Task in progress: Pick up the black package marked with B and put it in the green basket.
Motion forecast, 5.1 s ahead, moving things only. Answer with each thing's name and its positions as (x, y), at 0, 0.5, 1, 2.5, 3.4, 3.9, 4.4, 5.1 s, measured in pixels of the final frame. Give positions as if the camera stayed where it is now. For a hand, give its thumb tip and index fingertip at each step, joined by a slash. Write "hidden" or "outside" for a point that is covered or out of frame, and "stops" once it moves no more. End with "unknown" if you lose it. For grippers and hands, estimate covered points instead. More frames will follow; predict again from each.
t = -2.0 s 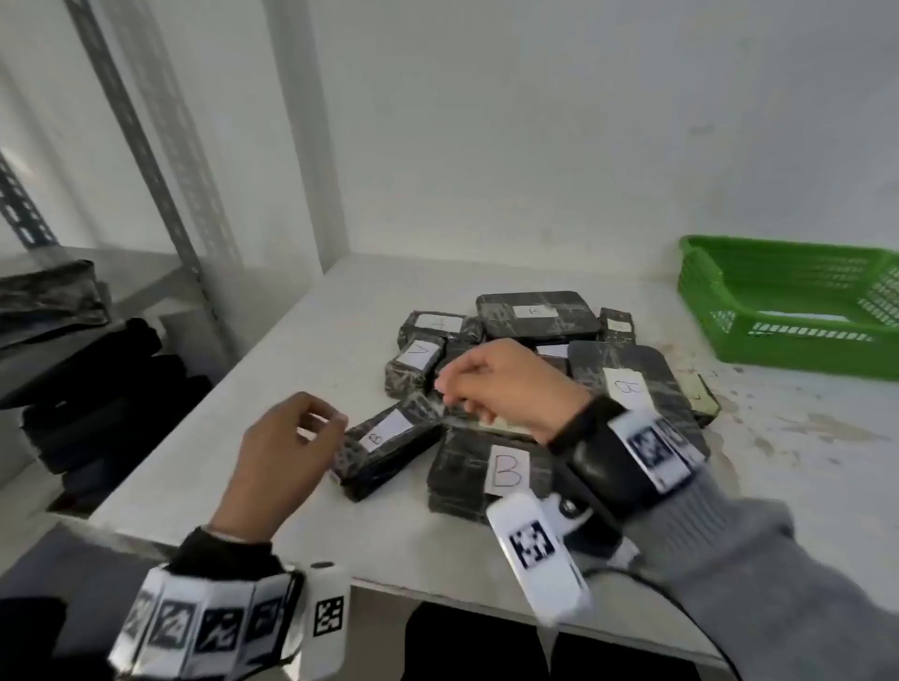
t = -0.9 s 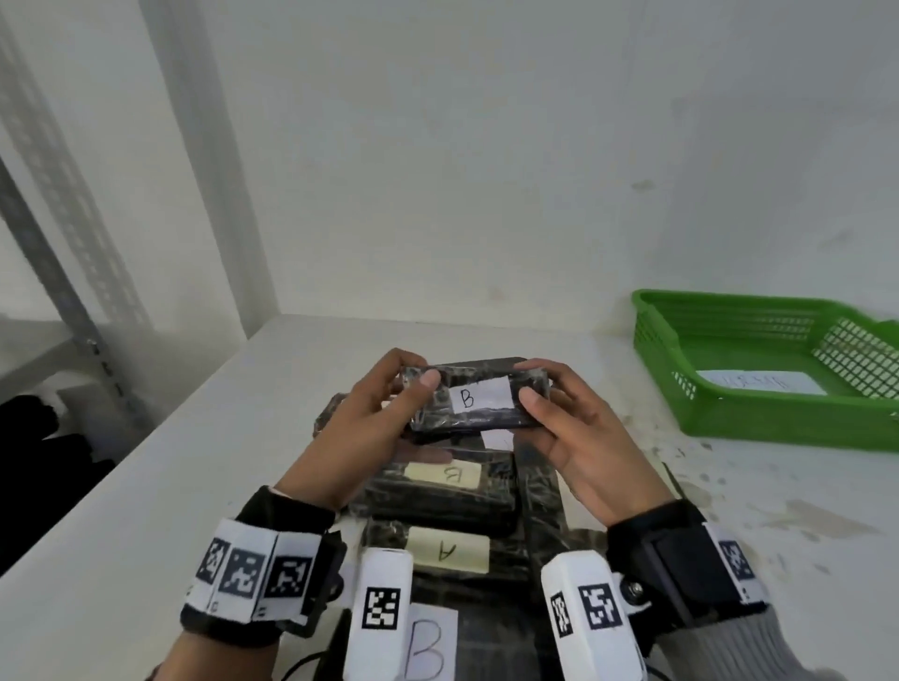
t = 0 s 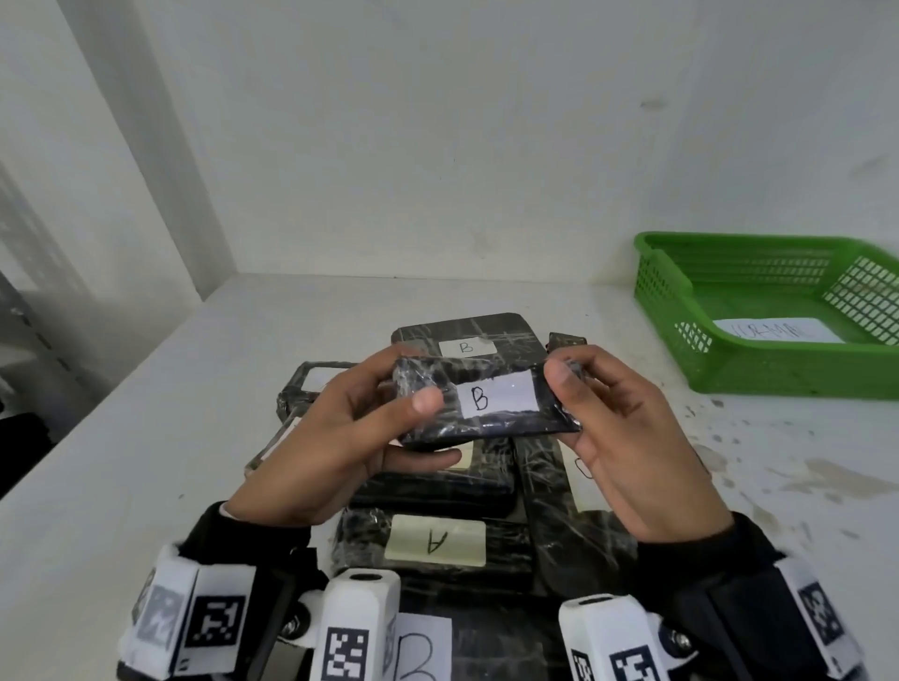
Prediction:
small black package labeled B: (486, 400) (480, 411) (481, 412) (483, 441) (483, 397) (478, 377) (481, 409) (488, 416)
left hand: (451, 410)/(452, 375) (452, 432)/(443, 396) (454, 429)/(444, 391) (472, 424)/(429, 437) (431, 416)/(442, 375) (404, 343)/(435, 330) (436, 391)/(435, 398) (442, 384)/(450, 401)
right hand: (562, 371)/(535, 377) (532, 391)/(542, 408) (533, 406)/(537, 409) (514, 409)/(545, 432) (567, 369)/(533, 329) (558, 383)/(531, 329) (542, 369)/(518, 387) (532, 396)/(525, 404)

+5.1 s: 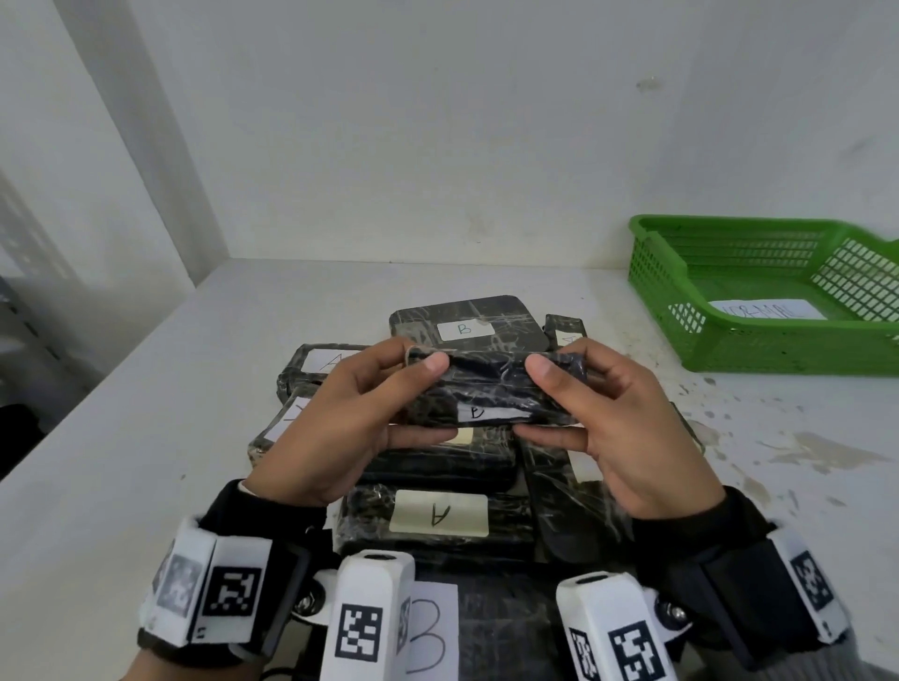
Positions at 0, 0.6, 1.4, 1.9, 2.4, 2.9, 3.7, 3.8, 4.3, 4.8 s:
small black package labeled B: (492, 388) (514, 208) (546, 145) (570, 163) (554, 159) (558, 159) (569, 140) (585, 136) (578, 126) (575, 132)
left hand: (445, 359)/(453, 376) (455, 148)/(434, 203) (502, 118)/(481, 136) (493, 134)/(489, 104) (469, 141)/(489, 95) (492, 99)/(520, 122) (497, 67)/(523, 102) (531, 32)/(545, 82) (516, 86)/(526, 63) (526, 130)/(525, 83)
right hand: (533, 369)/(526, 379) (597, 201)/(572, 197) (639, 135)/(619, 140) (655, 75)/(652, 190) (734, 63)/(615, 104) (691, 85)/(631, 171) (684, 99)/(625, 125) (671, 115)/(648, 130) (690, 106)/(643, 36) (689, 138)/(639, 71)

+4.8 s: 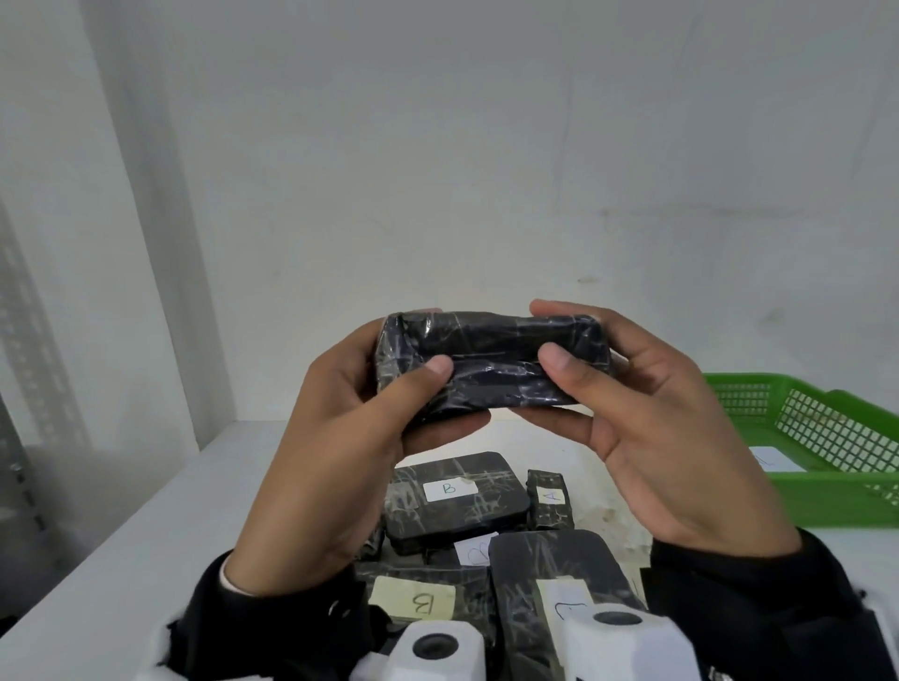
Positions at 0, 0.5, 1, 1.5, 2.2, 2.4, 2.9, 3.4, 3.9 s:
small black package labeled B: (492, 362) (470, 377) (476, 364) (481, 373) (496, 380) (505, 386) (492, 375) (487, 368) (482, 375)
left hand: (455, 367)/(459, 330) (425, 403)/(431, 371) (435, 330)/(447, 320) (423, 345)/(448, 362) (474, 339)/(464, 365) (474, 360)/(474, 366) (451, 357)/(456, 345) (404, 331)/(453, 340) (408, 338)/(448, 348)
right hand: (563, 369)/(531, 323) (524, 343)/(526, 297) (554, 360)/(521, 320) (571, 343)/(551, 369) (533, 360)/(534, 375) (530, 356)/(556, 394) (541, 379)/(522, 355) (570, 368)/(527, 314) (515, 412)/(511, 329)

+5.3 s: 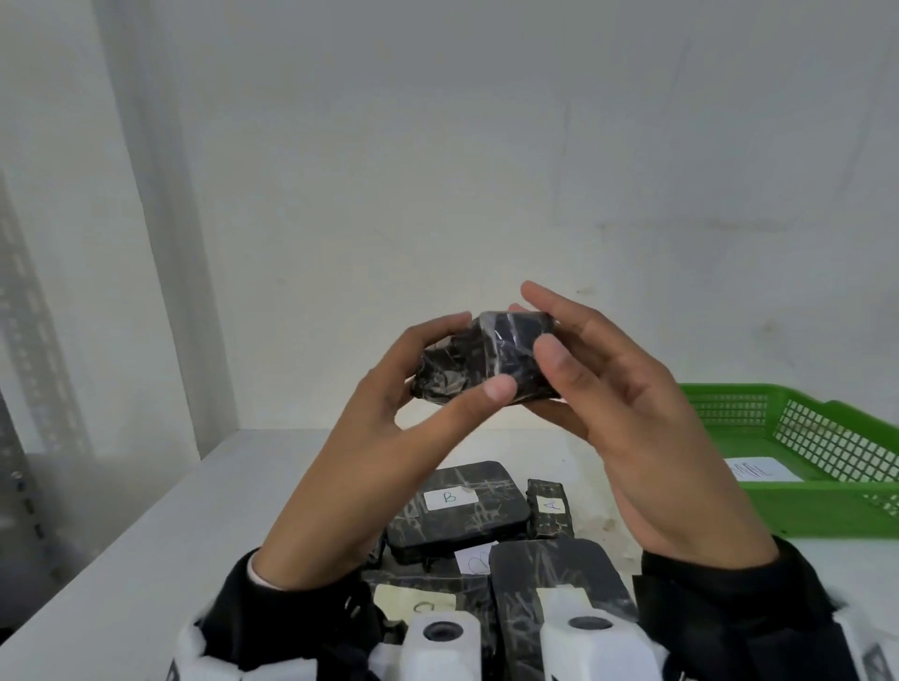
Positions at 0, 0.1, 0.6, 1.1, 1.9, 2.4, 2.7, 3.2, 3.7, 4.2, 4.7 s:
small black package labeled B: (486, 358) (483, 363) (488, 366) (493, 384) (503, 408) (492, 389) (484, 387) (493, 383) (498, 385) (517, 396) (486, 338)
left hand: (514, 390)/(493, 316) (511, 395)/(492, 325) (492, 391)/(488, 298) (480, 385)/(493, 332) (483, 414)/(509, 351) (461, 383)/(496, 346) (454, 371)/(485, 351) (470, 387)/(487, 339) (483, 423)/(498, 340) (490, 455)/(484, 343) (455, 390)/(466, 377)
right hand: (536, 360)/(525, 295) (535, 360)/(518, 303) (510, 385)/(493, 349) (529, 361)/(506, 377) (510, 375)/(528, 404) (506, 389)/(505, 379) (489, 420)/(490, 374) (507, 389)/(501, 375) (521, 367)/(510, 378) (578, 336)/(557, 369) (530, 376)/(534, 309)

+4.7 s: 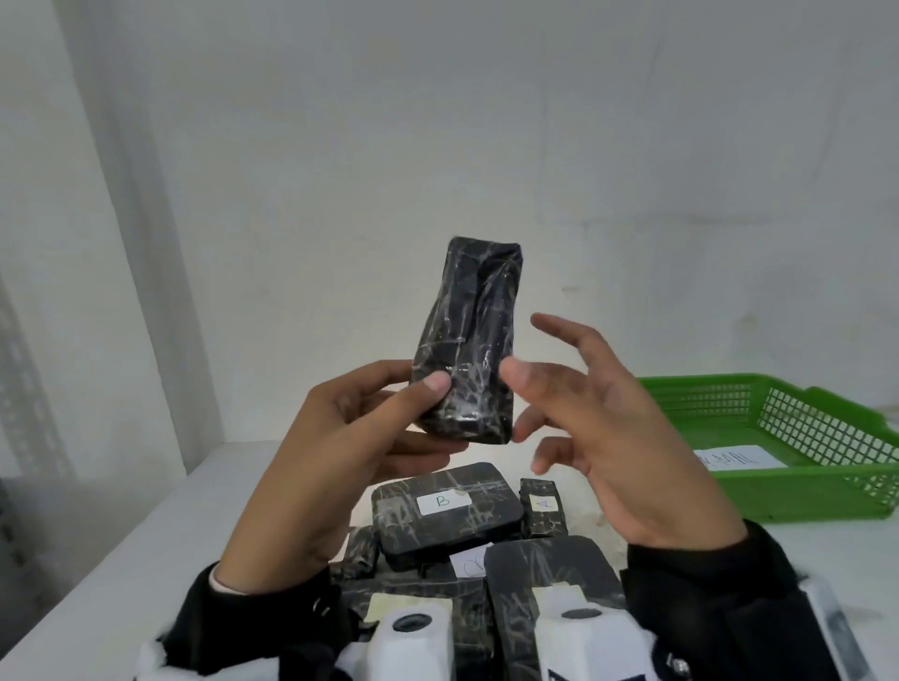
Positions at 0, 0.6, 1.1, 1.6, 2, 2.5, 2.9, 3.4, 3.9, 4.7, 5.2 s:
small black package labeled B: (471, 340) (470, 374) (477, 384) (486, 391) (492, 399) (504, 397) (496, 382) (481, 401) (492, 412) (467, 372) (504, 374)
left hand: (440, 394)/(452, 380) (469, 379)/(447, 386) (468, 399)/(475, 366) (464, 387)/(478, 367) (475, 390)/(480, 381) (519, 429)/(499, 374) (504, 394)/(488, 351) (457, 382)/(471, 379) (468, 386)/(478, 400) (378, 352)/(392, 368) (436, 368)/(440, 350)
right hand: (514, 376)/(517, 309) (528, 348)/(502, 312) (511, 384)/(474, 359) (523, 354)/(478, 368) (519, 355)/(477, 382) (512, 376)/(489, 378) (511, 391)/(483, 350) (503, 424)/(475, 372) (516, 380)/(481, 389) (534, 381)/(514, 350) (567, 364)/(554, 368)

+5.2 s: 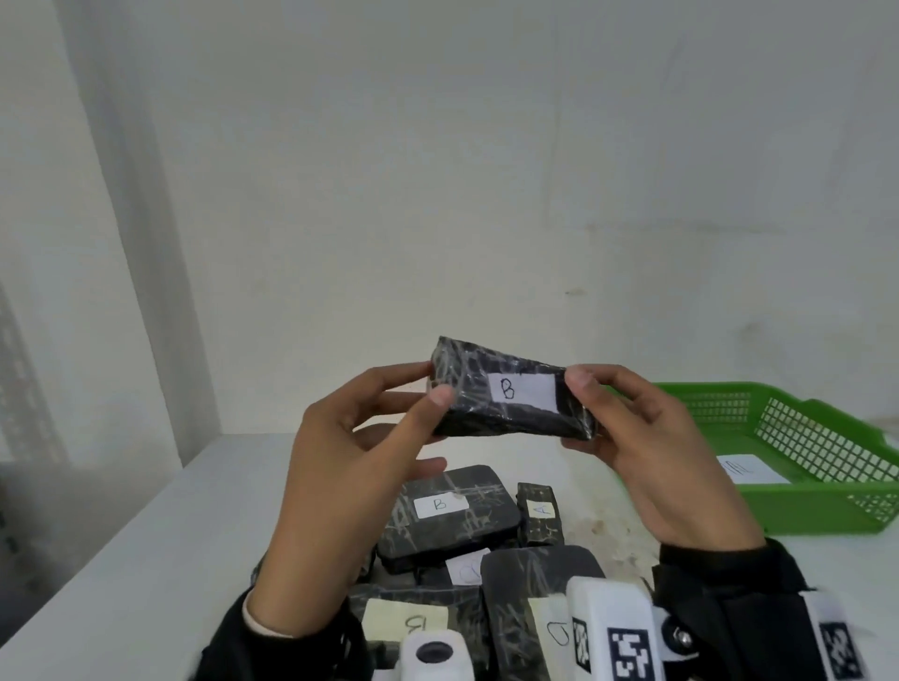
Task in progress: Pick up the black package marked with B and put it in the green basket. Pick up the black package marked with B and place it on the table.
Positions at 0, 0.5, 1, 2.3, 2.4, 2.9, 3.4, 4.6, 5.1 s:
small black package labeled B: (510, 393) (640, 370) (661, 392) (648, 426) stops
large flat black package labeled B: (445, 513) (445, 513) (445, 513) (445, 513) (445, 513) (454, 505) (445, 483) (498, 583) (500, 642)
left hand: (442, 390)/(445, 367) (572, 374)/(563, 382) (646, 447)/(594, 409) (489, 449)/(475, 446) (441, 471)/(425, 469) (396, 510)/(385, 514) (389, 475)/(378, 452) (410, 469)/(424, 476) (450, 502)/(439, 507)
right hand: (576, 388)/(559, 386) (697, 342)/(677, 353) (680, 374)/(690, 388) (575, 438)/(578, 442) (537, 469)/(540, 477) (498, 494)/(506, 491) (508, 486)/(499, 473) (577, 484)/(542, 463) (571, 487)/(543, 484)

